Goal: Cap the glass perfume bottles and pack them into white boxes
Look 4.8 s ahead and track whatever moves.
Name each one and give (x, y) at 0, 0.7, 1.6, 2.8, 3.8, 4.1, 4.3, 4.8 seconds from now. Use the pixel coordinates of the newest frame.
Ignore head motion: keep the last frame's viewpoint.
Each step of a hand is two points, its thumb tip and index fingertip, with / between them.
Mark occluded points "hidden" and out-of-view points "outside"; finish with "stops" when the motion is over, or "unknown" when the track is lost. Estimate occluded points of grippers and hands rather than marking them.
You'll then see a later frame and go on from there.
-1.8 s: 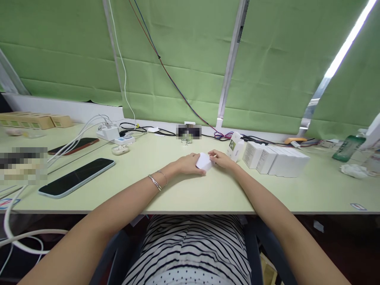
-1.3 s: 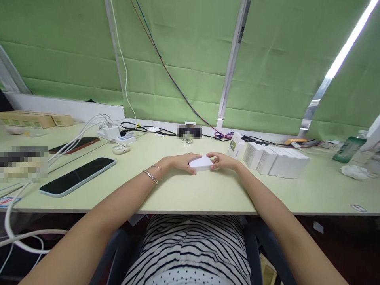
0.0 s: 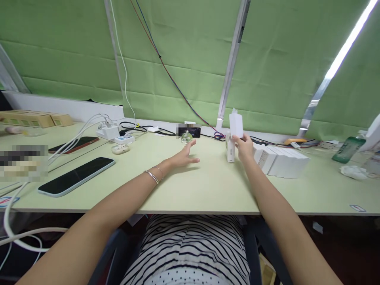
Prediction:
plain white cardboard box insert: (236, 126) (225, 136) (211, 130) (205, 134) (207, 144) stops
white printed perfume box: (230, 147) (210, 153) (199, 154) (204, 160) stops
left hand: (200, 161)/(197, 139) (199, 163)/(193, 148) (195, 142)/(199, 142) (206, 152)/(203, 146) (199, 145)/(199, 141) (198, 144)/(200, 142) (197, 145)/(201, 143) (197, 145)/(203, 146)
right hand: (233, 136)/(240, 131) (223, 144)/(226, 142) (214, 146)/(212, 137) (210, 145)/(210, 138) (209, 148)/(212, 132) (207, 150)/(207, 141) (206, 150)/(202, 150) (203, 153)/(200, 152)

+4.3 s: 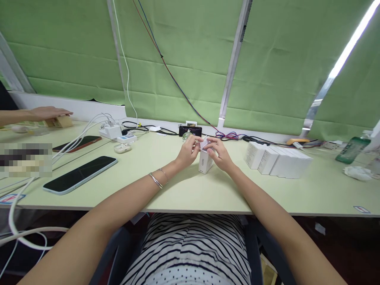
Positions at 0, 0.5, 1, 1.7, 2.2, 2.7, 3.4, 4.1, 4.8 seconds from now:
plain white cardboard box insert: (206, 143) (207, 144) (209, 144) (210, 145) (227, 138) (207, 165) stops
white printed perfume box: (205, 160) (206, 160) (208, 160) (208, 159) (196, 146) (188, 144) (181, 148) stops
left hand: (199, 144)/(202, 143) (198, 144)/(204, 146) (201, 143)/(203, 148) (212, 162)/(212, 145) (194, 151)/(190, 134) (188, 148)/(180, 133) (201, 161)/(204, 160) (199, 160)/(205, 156) (202, 161)/(202, 148)
right hand: (208, 149)/(204, 149) (205, 153)/(202, 151) (217, 141)/(215, 142) (214, 145)/(210, 141) (244, 135)/(241, 135) (219, 148)/(218, 144) (214, 159)/(213, 160) (209, 173)/(206, 158) (214, 173)/(210, 156)

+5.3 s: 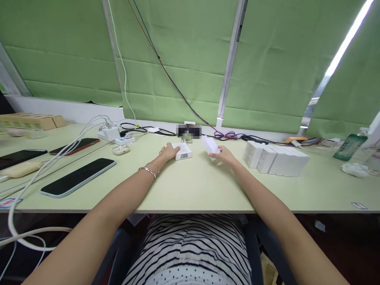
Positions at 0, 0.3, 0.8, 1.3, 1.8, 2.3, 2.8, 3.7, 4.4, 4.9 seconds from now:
plain white cardboard box insert: (208, 154) (209, 150) (215, 133) (215, 130) (219, 130) (213, 134) (208, 137) (208, 143) (208, 143) (226, 131)
white printed perfume box: (183, 151) (198, 159) (198, 149) (199, 155) (203, 155) (203, 159) (204, 160) (205, 158) (207, 159) (197, 146)
left hand: (181, 148)/(172, 145) (196, 156)/(188, 145) (202, 152)/(189, 132) (206, 153)/(202, 142) (208, 156)/(202, 148) (209, 158)/(203, 151) (210, 158)/(204, 151) (205, 155)/(205, 145) (206, 160)/(205, 141) (193, 152)/(190, 130)

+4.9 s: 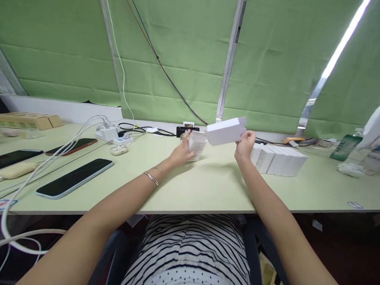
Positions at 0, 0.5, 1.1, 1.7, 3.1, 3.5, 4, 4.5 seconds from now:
plain white cardboard box insert: (225, 131) (212, 173) (206, 171) (206, 165) (210, 144) (212, 142) (212, 137) (222, 129)
white printed perfume box: (196, 146) (173, 149) (173, 149) (173, 149) (173, 149) (175, 151) (188, 156) (204, 164)
left hand: (192, 153)/(188, 130) (184, 147)/(177, 132) (205, 173)/(207, 160) (205, 170)/(208, 159) (180, 144)/(179, 139) (171, 147)/(161, 145) (187, 151)/(185, 149) (203, 160)/(203, 156)
right hand: (242, 133)/(240, 134) (218, 149)/(218, 151) (211, 160)/(213, 157) (202, 169)/(202, 159) (210, 155)/(215, 141) (210, 152)/(217, 138) (211, 147)/(214, 136) (231, 144)/(218, 129)

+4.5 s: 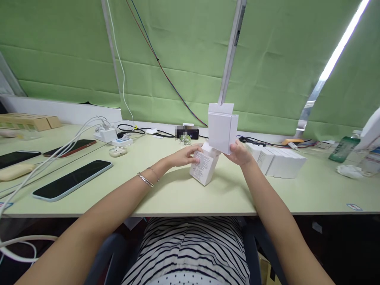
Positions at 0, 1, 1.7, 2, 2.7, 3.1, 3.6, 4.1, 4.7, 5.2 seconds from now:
plain white cardboard box insert: (222, 131) (212, 139) (212, 141) (214, 141) (214, 142) (214, 141) (205, 134) (206, 138) (201, 143) (201, 141)
white printed perfume box: (204, 165) (211, 171) (212, 170) (212, 170) (212, 171) (210, 171) (203, 160) (203, 158) (200, 157) (200, 156)
left hand: (202, 162)/(203, 158) (208, 163)/(211, 159) (208, 162)/(206, 152) (208, 162)/(206, 151) (209, 162)/(211, 146) (208, 162)/(211, 149) (201, 153)/(200, 141) (202, 153)/(196, 135) (196, 150)/(197, 141) (197, 151)/(197, 142)
right hand: (231, 146)/(218, 130) (216, 156)/(212, 133) (223, 154)/(209, 140) (226, 155)/(206, 145) (224, 156)/(207, 149) (222, 157)/(208, 147) (213, 144)/(212, 141) (213, 144)/(215, 134) (211, 148)/(208, 145) (211, 149)/(209, 147)

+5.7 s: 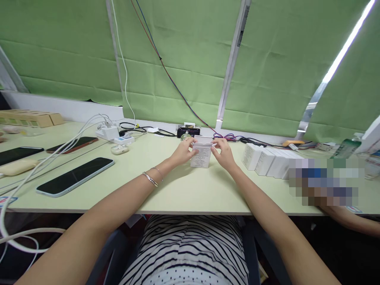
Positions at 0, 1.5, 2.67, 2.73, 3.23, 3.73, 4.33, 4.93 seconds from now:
white printed perfume box: (201, 155) (201, 156) (166, 138) stops
round glass perfume bottle: (185, 137) (185, 137) (185, 137) (185, 137) (185, 137) (187, 138) (189, 138) (204, 152)
left hand: (198, 151)/(197, 146) (197, 151)/(198, 147) (167, 142)/(156, 126) (167, 142)/(156, 126) (184, 144)/(188, 134) (187, 136)/(184, 135) (189, 137)/(187, 136) (200, 154)/(201, 151)
right hand: (212, 147)/(211, 143) (212, 147)/(213, 144) (204, 163)/(203, 161) (203, 163)/(203, 161) (203, 163)/(203, 161) (204, 163)/(203, 162) (204, 164)/(203, 162) (199, 158)/(202, 152)

